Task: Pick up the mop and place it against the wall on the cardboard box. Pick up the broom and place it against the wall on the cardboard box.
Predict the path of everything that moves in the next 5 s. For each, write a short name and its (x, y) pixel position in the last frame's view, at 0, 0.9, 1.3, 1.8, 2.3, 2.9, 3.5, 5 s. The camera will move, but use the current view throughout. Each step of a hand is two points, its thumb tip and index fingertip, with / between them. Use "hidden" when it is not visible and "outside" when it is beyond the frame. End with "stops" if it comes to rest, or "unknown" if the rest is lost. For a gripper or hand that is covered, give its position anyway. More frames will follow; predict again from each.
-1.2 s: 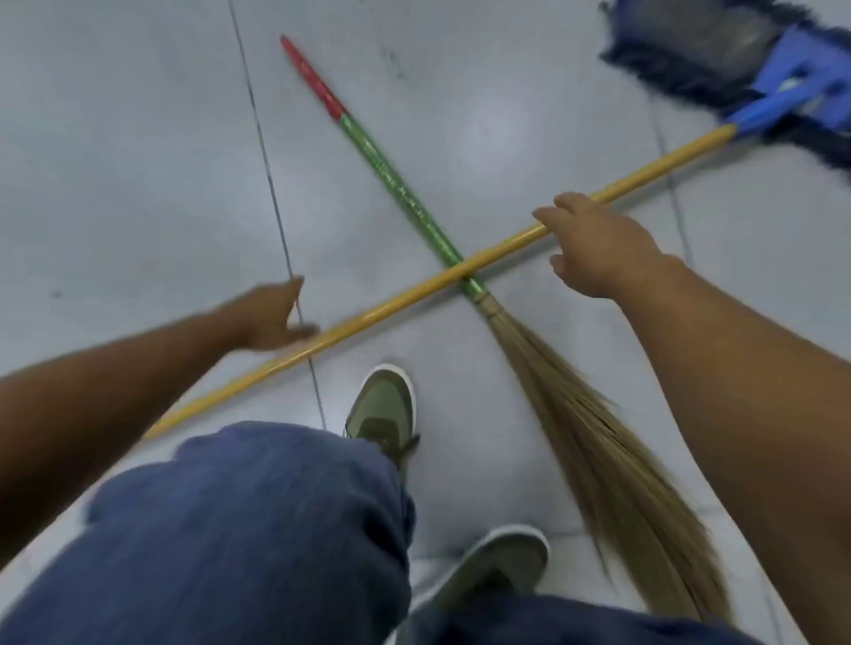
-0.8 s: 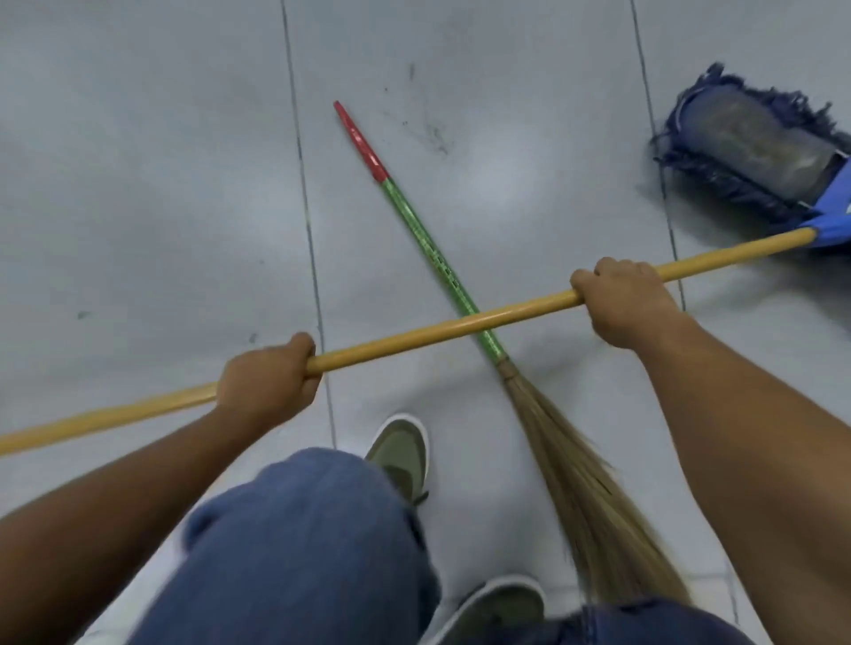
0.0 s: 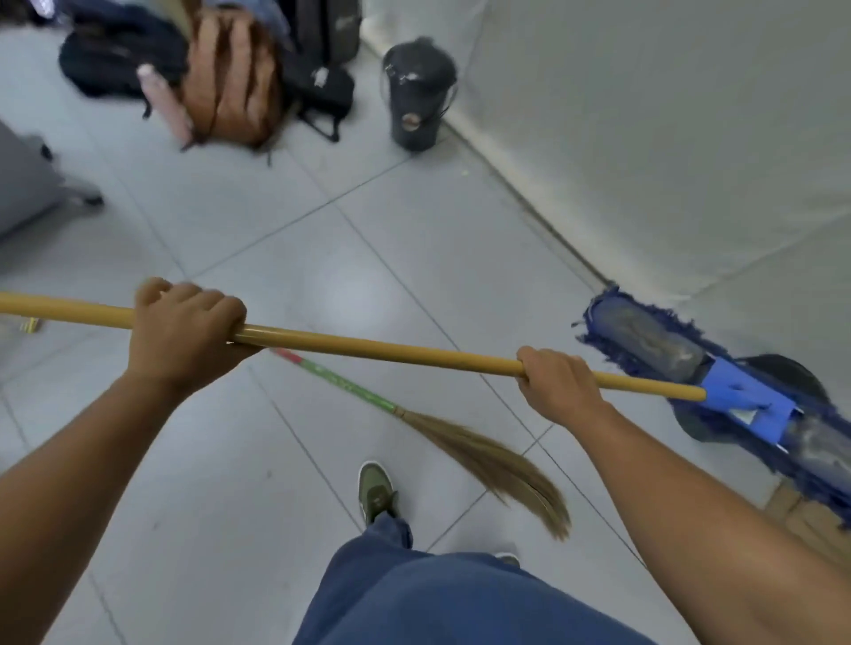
blue flat mop with yellow handle: (445, 359) outside outside outside outside outside outside outside
left hand: (256, 328)/(222, 324) outside outside unknown
right hand: (519, 370)/(525, 369) outside outside outside outside outside outside outside

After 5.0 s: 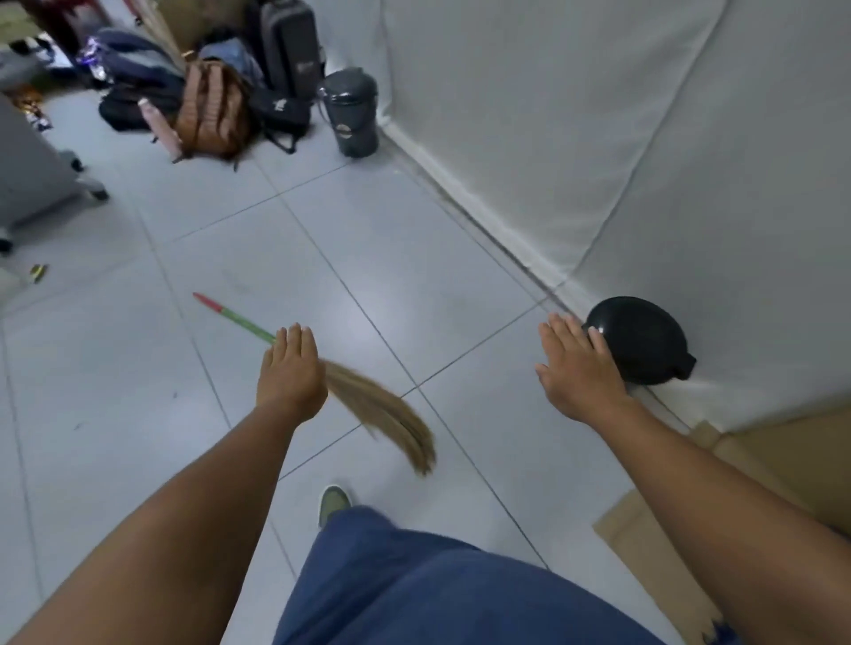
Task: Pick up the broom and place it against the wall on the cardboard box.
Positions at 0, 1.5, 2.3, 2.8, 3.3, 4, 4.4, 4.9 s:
grass broom with green and red handle: (330, 375) (276, 338) (204, 267) (305, 377) (470, 524) outside outside outside
left hand: (314, 361)/(299, 325) (211, 316)/(229, 299) (214, 219)/(220, 218) (330, 286)/(340, 276) (515, 371)/(532, 355) (755, 503)/(774, 518) outside (744, 559)/(744, 570)
right hand: (539, 358)/(548, 317) (275, 343)/(280, 339) (226, 299)/(236, 293) (319, 398)/(332, 412) (461, 562)/(477, 555) outside outside outside

